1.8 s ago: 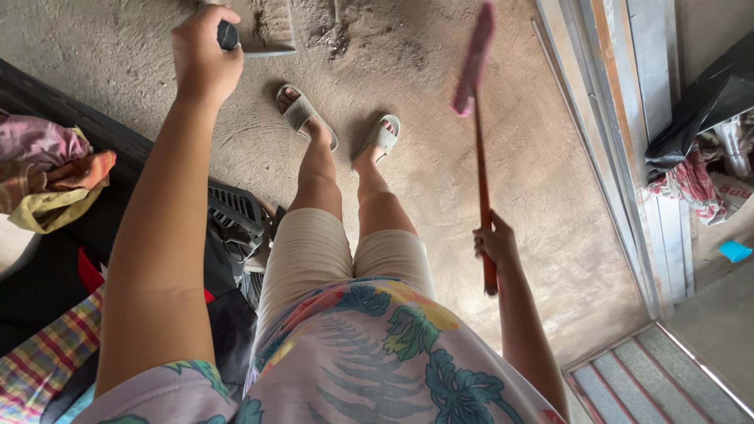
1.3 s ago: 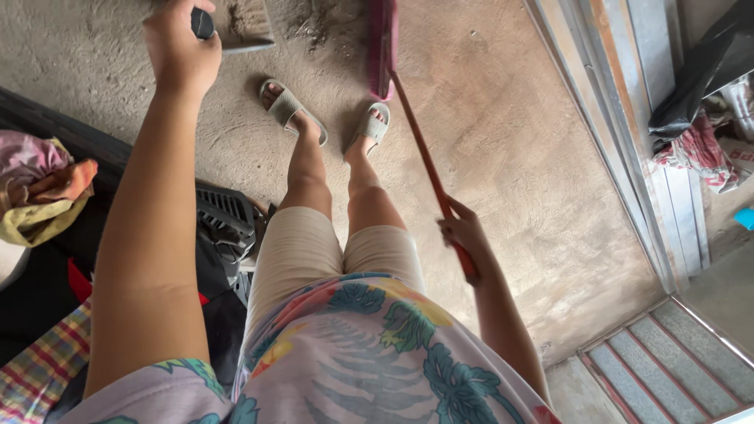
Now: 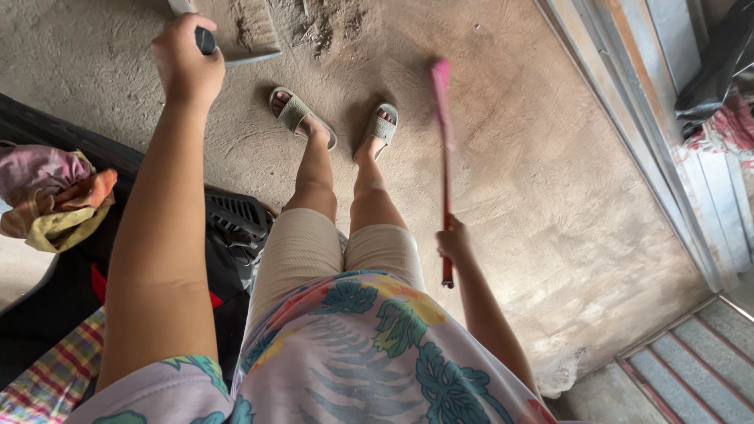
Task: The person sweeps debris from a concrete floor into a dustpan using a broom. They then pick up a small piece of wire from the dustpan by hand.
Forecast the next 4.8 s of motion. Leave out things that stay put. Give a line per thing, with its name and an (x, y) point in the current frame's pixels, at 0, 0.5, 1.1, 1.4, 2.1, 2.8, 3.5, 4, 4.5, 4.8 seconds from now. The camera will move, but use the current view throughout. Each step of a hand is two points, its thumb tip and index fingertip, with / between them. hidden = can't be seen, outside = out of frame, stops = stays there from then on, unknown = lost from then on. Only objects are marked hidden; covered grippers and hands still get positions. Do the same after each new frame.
pink broom with orange handle: (447, 159) (462, 158) (435, 132) (530, 142) (535, 103) (519, 75) (503, 23) (476, 10) outside outside
grey long-handled dustpan: (236, 29) (226, 20) (226, 24) (229, 15) outside outside outside outside outside outside
left hand: (211, 48)/(211, 29) (205, 47)/(205, 27) (191, 51)/(191, 30) (192, 55)/(191, 33) (218, 59)/(220, 34) (217, 57)/(217, 32) (192, 52)/(189, 26) (185, 54)/(181, 27) (172, 58)/(168, 32) (165, 52)/(161, 25)
right hand: (440, 236)/(449, 215) (453, 250)/(466, 226) (448, 244)/(456, 221) (511, 207)/(509, 204) (528, 205)/(533, 186) (519, 178)/(525, 155) (515, 121)/(519, 93) (534, 113)/(533, 77) (477, 16)/outside (468, 97)/(459, 53)

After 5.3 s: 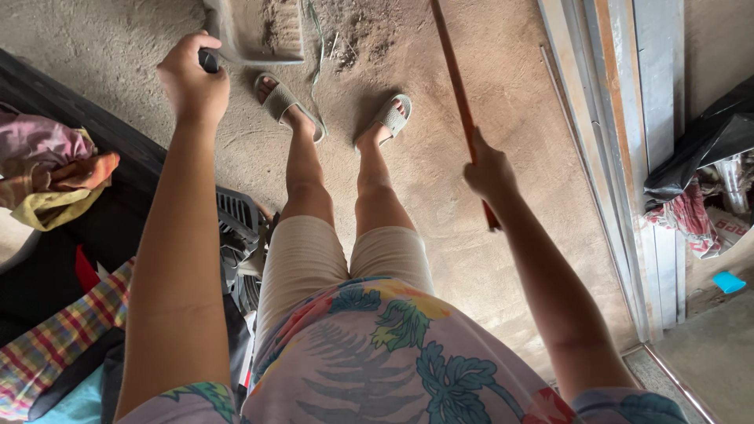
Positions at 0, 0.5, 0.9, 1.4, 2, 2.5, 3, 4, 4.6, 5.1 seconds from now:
pink broom with orange handle: (449, 53) (403, 91) (470, 118) (392, 130) (451, 132) (345, 122) (288, 116) (432, 175) (401, 168) (405, 162)
grey long-handled dustpan: (253, 29) (252, 32) (262, 39) (271, 41) (258, 31) (237, 29) (206, 20) stops
left hand: (214, 66)/(215, 46) (217, 74)/(215, 52) (230, 74)/(231, 52) (249, 63)/(252, 44) (233, 56)/(236, 36) (223, 59)/(223, 42) (223, 61)/(222, 41) (221, 60)/(220, 44) (220, 70)/(220, 52) (220, 75)/(215, 52)
right hand: (470, 170)/(475, 129) (455, 223)/(453, 185) (460, 216)/(475, 189) (399, 228)/(408, 197) (434, 219)/(448, 195) (341, 213)/(343, 200) (321, 221)/(323, 191) (438, 247)/(439, 240) (423, 234)/(425, 237) (428, 223)/(428, 222)

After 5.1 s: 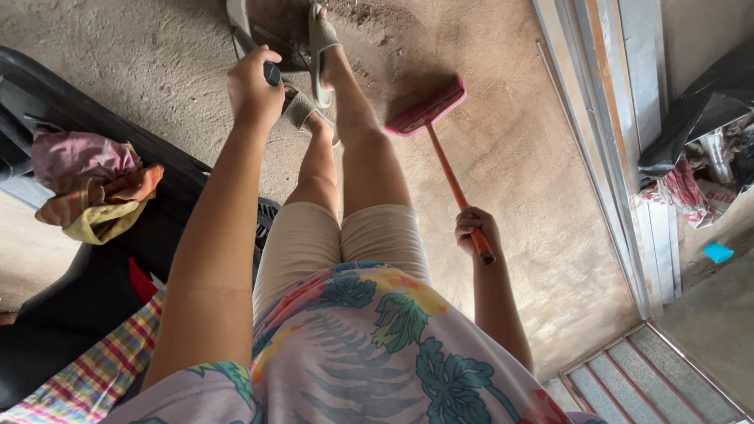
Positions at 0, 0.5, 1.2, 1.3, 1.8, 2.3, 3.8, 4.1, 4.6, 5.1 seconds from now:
pink broom with orange handle: (439, 151) (442, 148) (442, 146) (445, 143) (493, 129) (526, 119) (513, 107) stops
grey long-handled dustpan: (265, 31) (271, 35) (263, 33) (265, 29) (309, 34) (367, 31) (328, 36) (334, 36) (332, 37) (327, 47)
pale green piece of wire: (335, 56) (335, 56) (334, 50) (334, 49) (333, 45) (376, 34) (333, 39) (337, 26) (336, 27) (332, 31)
left hand: (278, 79)/(276, 58) (270, 70)/(267, 58) (275, 73)/(272, 70) (268, 66)/(264, 65) (310, 64)/(306, 61) (367, 76)/(362, 70) (357, 91)/(353, 86) stops
right hand: (466, 205)/(466, 205) (473, 204)/(477, 209) (470, 196)/(467, 194) (477, 196)/(477, 198) (518, 198)/(513, 190) (538, 182)/(538, 179) (513, 178)/(514, 169) (518, 173)/(517, 164) (517, 177)/(516, 166) (506, 173)/(507, 163)

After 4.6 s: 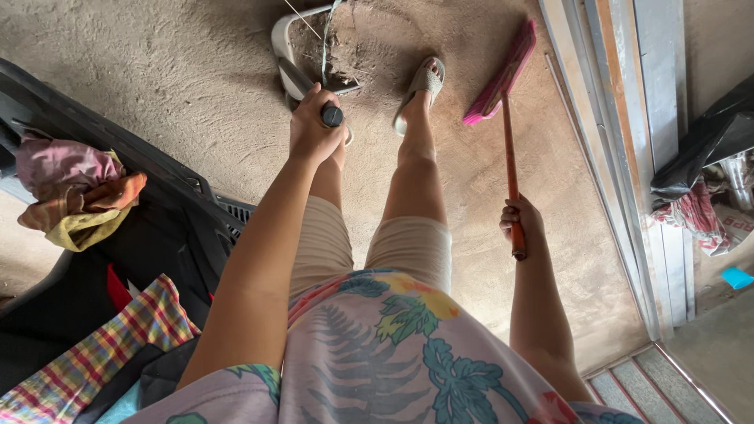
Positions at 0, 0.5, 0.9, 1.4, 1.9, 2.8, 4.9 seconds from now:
pink broom with orange handle: (508, 124) (503, 124) (503, 122) (505, 127) (513, 133) (522, 208) (666, 301)
grey long-handled dustpan: (310, 52) (304, 63) (304, 54) (299, 40) (372, 14) (485, 106) hidden
pale green piece of wire: (325, 35) (320, 41) (316, 46) (322, 22) outside (518, 61) hidden
left hand: (341, 115)/(335, 107) (338, 112)/(332, 106) (306, 84)/(296, 78) (108, 101)/(131, 97) (202, 20)/(204, 27) (167, 62)/(170, 90) unknown
right hand: (508, 200)/(509, 187) (496, 195)/(499, 184) (504, 194)/(506, 184) (519, 205)/(520, 198) (524, 207)/(521, 197) (509, 274)/(508, 261) (644, 330)/(635, 320)

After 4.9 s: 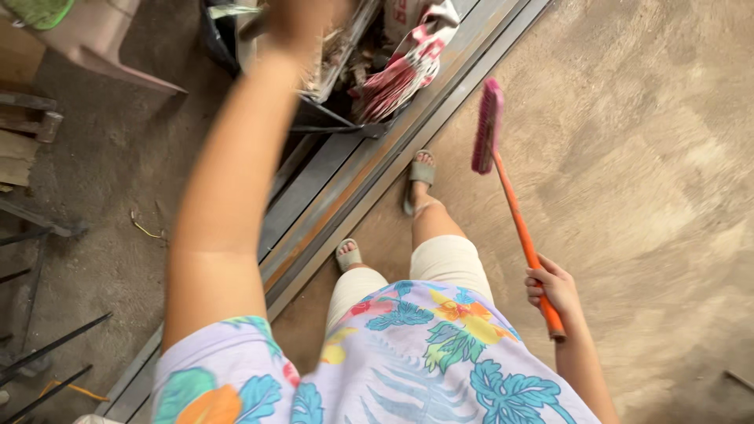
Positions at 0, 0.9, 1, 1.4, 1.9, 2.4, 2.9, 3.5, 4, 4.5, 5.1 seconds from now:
pink broom with orange handle: (508, 188) (527, 143) (527, 143) (526, 127) (535, 149) (500, 208) (390, 335) outside outside outside outside
grey long-handled dustpan: hidden (306, 22) (305, 20) (319, 2) (301, 22) (316, 325) outside outside outside outside outside
right hand: (530, 277)/(527, 262) (560, 211)/(556, 197) (560, 211)/(557, 196) (562, 203)/(558, 187) (569, 212)/(561, 197) (539, 206)/(546, 207) (410, 311)/(416, 315) outside outside outside outside

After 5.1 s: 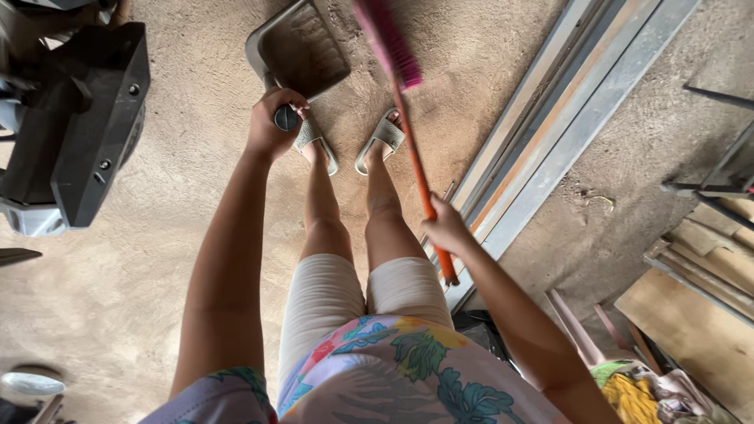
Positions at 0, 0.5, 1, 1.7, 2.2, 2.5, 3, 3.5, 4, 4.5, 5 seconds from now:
pink broom with orange handle: (404, 118) (438, 111) (373, 133) (368, 132) (433, 107) (374, 135) (407, 127) (440, 125) (392, 106) (449, 71) (397, 63)
grey long-handled dustpan: (297, 54) (292, 55) (271, 63) (272, 61) (278, 62) (273, 64) (271, 67) (269, 66) (251, 70) (248, 62) (245, 66)
left hand: (301, 113)/(304, 105) (297, 115)/(300, 106) (292, 119)/(295, 109) (287, 121)/(293, 110) (279, 126)/(283, 115) (278, 126)/(282, 115) (261, 137)/(263, 126) (257, 134)/(257, 124) (240, 130)/(240, 121) stops
right hand: (429, 224)/(430, 190) (463, 229)/(466, 187) (442, 253)/(434, 210) (422, 234)/(413, 197) (438, 207)/(443, 168) (432, 244)/(423, 205) (425, 225)/(430, 189) (476, 248)/(479, 205) (411, 199)/(420, 162) (474, 155)/(476, 108) (451, 159)/(451, 109)

